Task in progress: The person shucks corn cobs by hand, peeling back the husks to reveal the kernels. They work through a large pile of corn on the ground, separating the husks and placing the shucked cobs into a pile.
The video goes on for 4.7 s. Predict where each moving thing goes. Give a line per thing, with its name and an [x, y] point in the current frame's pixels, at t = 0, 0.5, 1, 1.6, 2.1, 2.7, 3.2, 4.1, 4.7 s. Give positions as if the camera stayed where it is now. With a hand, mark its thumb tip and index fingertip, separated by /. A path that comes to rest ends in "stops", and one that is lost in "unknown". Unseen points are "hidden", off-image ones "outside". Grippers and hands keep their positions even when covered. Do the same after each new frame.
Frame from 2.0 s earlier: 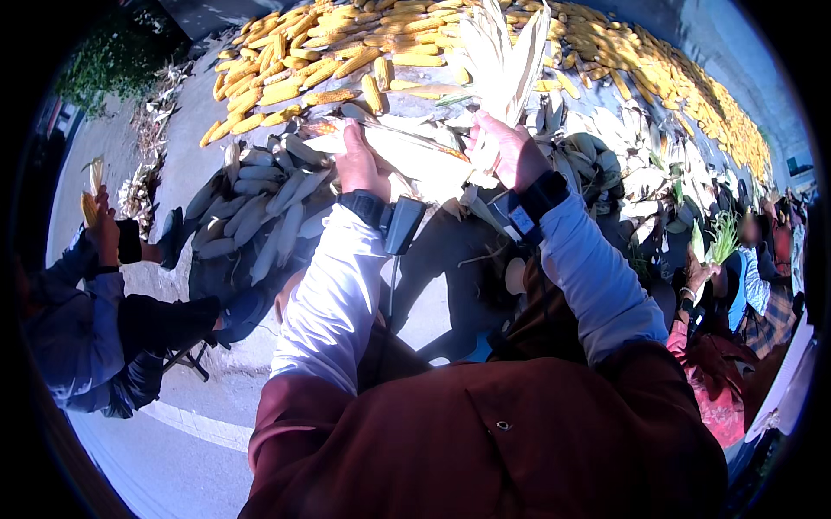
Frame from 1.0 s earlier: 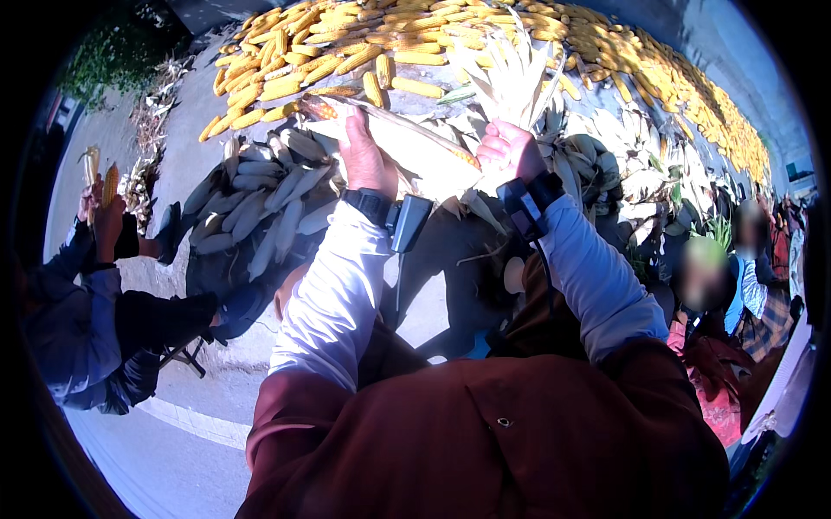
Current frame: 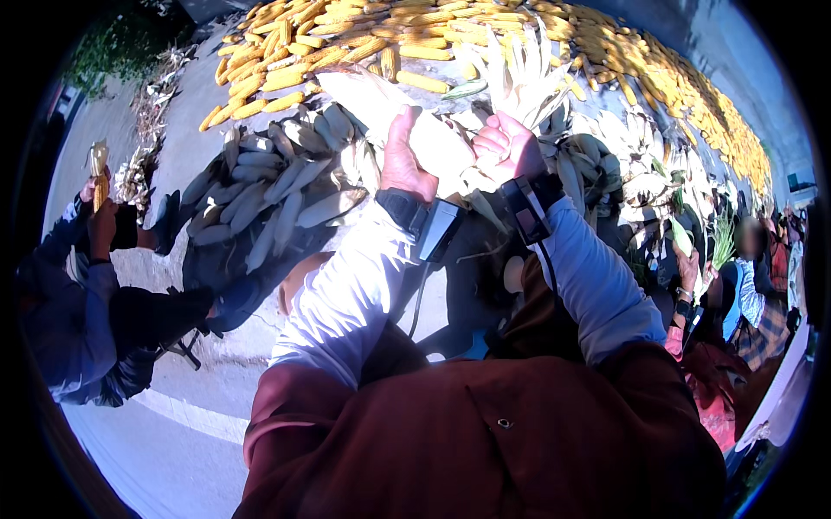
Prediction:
ear of corn in pale husk: [408, 127] [415, 133] [426, 110] [401, 134] [400, 136] [401, 139] [409, 138] [423, 132] [441, 139]
bunch of pale corn husks: [517, 86] [493, 91] [476, 82] [456, 92] [485, 85] [491, 80] [487, 86] [519, 82] [514, 76]
left hand: [399, 108]/[420, 107] [408, 111]/[440, 120] [458, 131]/[443, 102] [418, 124]/[430, 125] [416, 118]/[430, 119] [401, 116]/[429, 121] [412, 122]/[434, 125] [440, 133]/[454, 140] [455, 147]/[465, 144]
right hand: [494, 114]/[494, 124] [481, 125]/[487, 141] [470, 127]/[452, 138] [457, 133]/[445, 144] [466, 133]/[454, 128] [478, 121]/[476, 141] [478, 121]/[485, 137] [510, 100]/[494, 102] [492, 108]/[491, 122]

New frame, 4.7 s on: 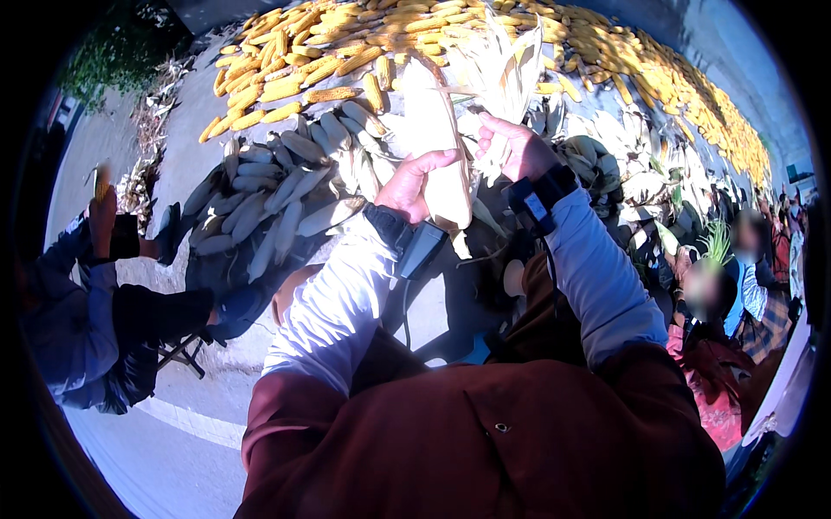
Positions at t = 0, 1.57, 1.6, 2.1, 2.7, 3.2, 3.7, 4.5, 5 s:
ear of corn in pale husk: [436, 145] [439, 158] [439, 158] [441, 161] [443, 162] [444, 165] [445, 168] [444, 173] [432, 163]
bunch of pale corn husks: [506, 80] [467, 87] [467, 87] [466, 87] [465, 88] [464, 91] [462, 91] [461, 90] [501, 84]
left hand: [449, 153]/[460, 150] [446, 144]/[459, 146] [446, 144]/[459, 146] [453, 142]/[462, 143] [459, 152]/[461, 143] [456, 150]/[461, 146] [448, 142]/[458, 144] [445, 145]/[463, 152] [428, 131]/[452, 143]
right hand: [486, 113]/[485, 127] [468, 138]/[455, 142] [467, 140]/[455, 143] [466, 139]/[452, 142] [464, 140]/[457, 149] [464, 140]/[452, 146] [460, 141]/[454, 150] [465, 141]/[456, 152] [490, 121]/[482, 125]

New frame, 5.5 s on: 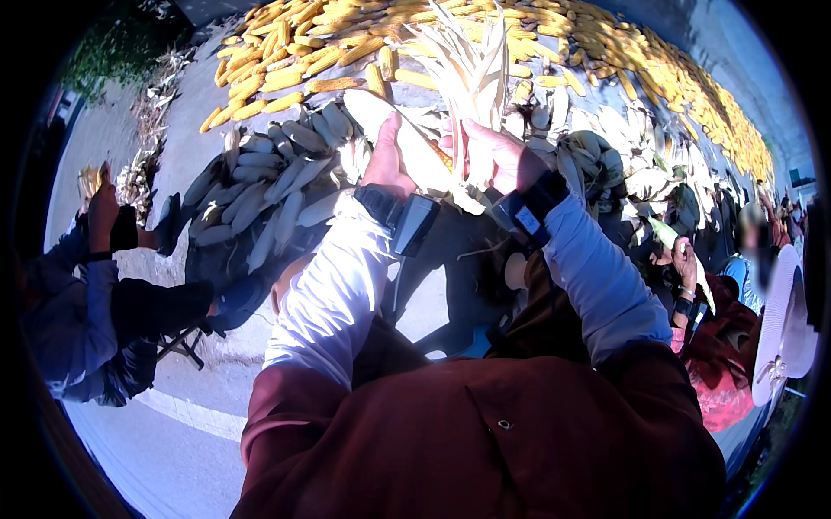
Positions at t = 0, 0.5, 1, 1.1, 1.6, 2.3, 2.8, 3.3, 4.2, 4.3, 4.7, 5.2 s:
ear of corn in pale husk: [409, 145] [400, 147] [402, 145] [403, 144] [412, 140] [453, 150] [461, 164] [466, 177] [465, 181] [466, 181] [463, 183] [455, 182]
bunch of pale corn husks: [473, 83] [491, 79] [497, 82] [495, 82] [490, 85] [511, 72] [493, 70] [488, 71] [488, 72] [492, 72] [502, 69] [519, 71]
left hand: [397, 112]/[420, 116] [381, 113]/[406, 116] [387, 109]/[415, 112] [387, 110]/[417, 113] [408, 112]/[424, 118] [475, 153]/[462, 137] [482, 165]/[471, 140] [463, 136]/[463, 140] [463, 137]/[467, 140] [462, 135]/[468, 138] [448, 133]/[471, 138] [433, 120]/[449, 130]
right hand: [473, 119]/[449, 125] [476, 122]/[461, 129] [479, 121]/[477, 136] [478, 121]/[478, 138] [472, 121]/[476, 133] [492, 105]/[477, 109] [483, 116]/[470, 109] [479, 122]/[468, 121] [477, 121]/[467, 120] [477, 119]/[468, 118] [482, 114]/[474, 121] [494, 105]/[482, 108]

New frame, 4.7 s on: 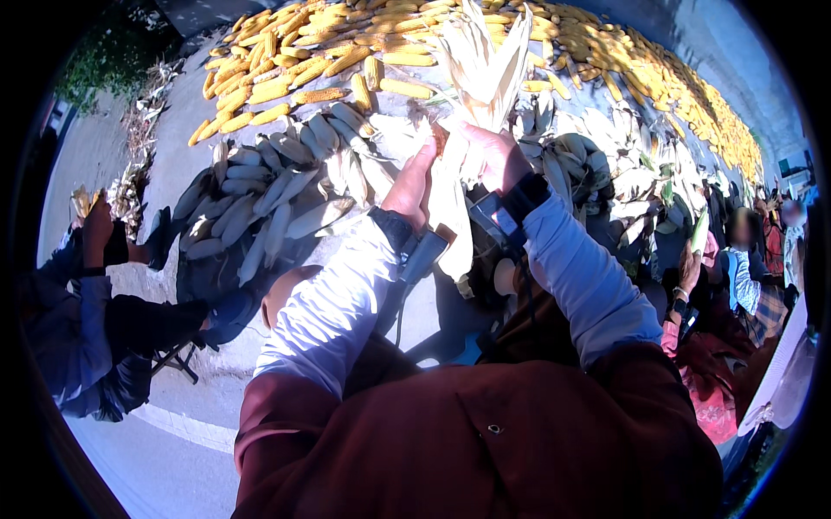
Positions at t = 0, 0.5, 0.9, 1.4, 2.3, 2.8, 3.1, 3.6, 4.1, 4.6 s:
ear of corn in pale husk: [448, 192] [440, 192] [423, 180] [412, 177] [410, 178] [398, 163] [396, 156] [402, 147] stops
bunch of pale corn husks: [484, 78] [501, 78] [546, 70] [545, 77] [400, 131] [469, 90] [493, 86] [503, 87] [501, 90] [497, 92]
left hand: [432, 143]/[455, 147] [417, 131]/[433, 140] [389, 126]/[419, 136] [370, 133]/[398, 134] [359, 134]/[395, 132] [346, 132]/[373, 129] [340, 127]/[374, 122] [396, 125]/[408, 123] [402, 126]/[417, 125] [397, 128]/[415, 124]
right hand: [465, 124]/[457, 130] [477, 114]/[465, 117] [512, 98]/[503, 97] [515, 101]/[504, 97] [436, 180]/[433, 168] [463, 135]/[452, 135] [479, 121]/[472, 131] [482, 112]/[477, 123] [482, 119]/[479, 130] [479, 121]/[480, 133]

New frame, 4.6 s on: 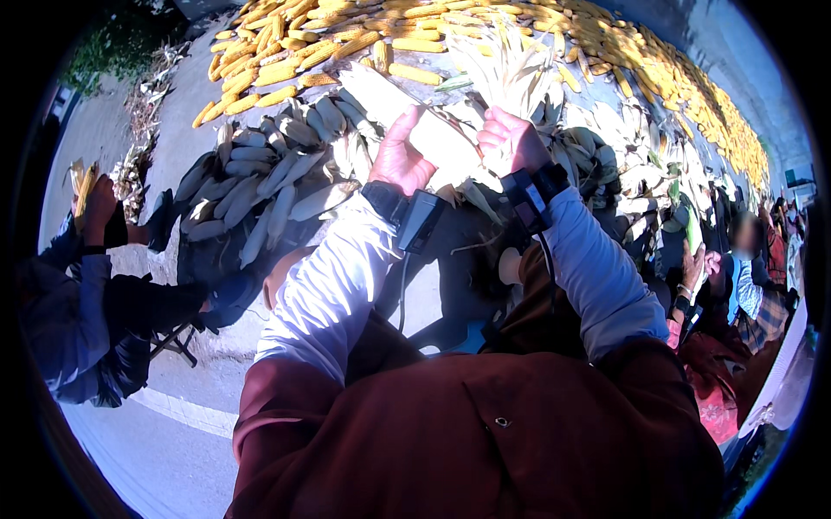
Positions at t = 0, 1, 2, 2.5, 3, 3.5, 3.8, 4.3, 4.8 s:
ear of corn in pale husk: [415, 126] [422, 131] [431, 133] [434, 134] [437, 135] stops
bunch of pale corn husks: [512, 78] [473, 78] [452, 86] [458, 80] [461, 80] stops
left hand: [409, 108]/[427, 106] [419, 108]/[435, 112] [426, 117]/[439, 115] [430, 120]/[443, 117] [441, 130]/[439, 121] [449, 137]/[440, 126] [449, 137]/[445, 128] [452, 137]/[450, 129] [449, 135]/[445, 123]
right hand: [492, 106]/[493, 118] [464, 125]/[459, 128] [453, 146]/[448, 136] [460, 136]/[453, 134] [463, 132]/[453, 134] [461, 136]/[449, 143] stops

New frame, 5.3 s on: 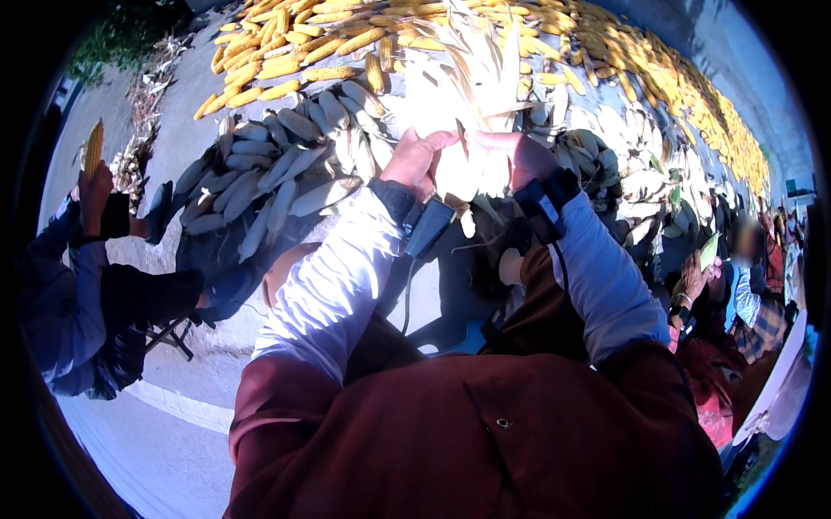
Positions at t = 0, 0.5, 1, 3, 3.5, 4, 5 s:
ear of corn in pale husk: [443, 140] [425, 138] [413, 139] [416, 150] [418, 151] [421, 117] [474, 140]
bunch of pale corn husks: [487, 75] [516, 70] [462, 76] [419, 87] [439, 72] [505, 54] [620, 155]
left hand: [454, 132]/[453, 122] [431, 119]/[444, 120] [418, 119]/[431, 121] [403, 121]/[421, 114] [399, 120]/[416, 123] [408, 97]/[427, 105] [474, 103]/[489, 119]
right hand: [479, 130]/[461, 136] [493, 106]/[476, 114] [470, 122]/[455, 123] [442, 152]/[451, 139] [452, 133]/[448, 136] [482, 114]/[471, 128] [583, 165]/[579, 178]

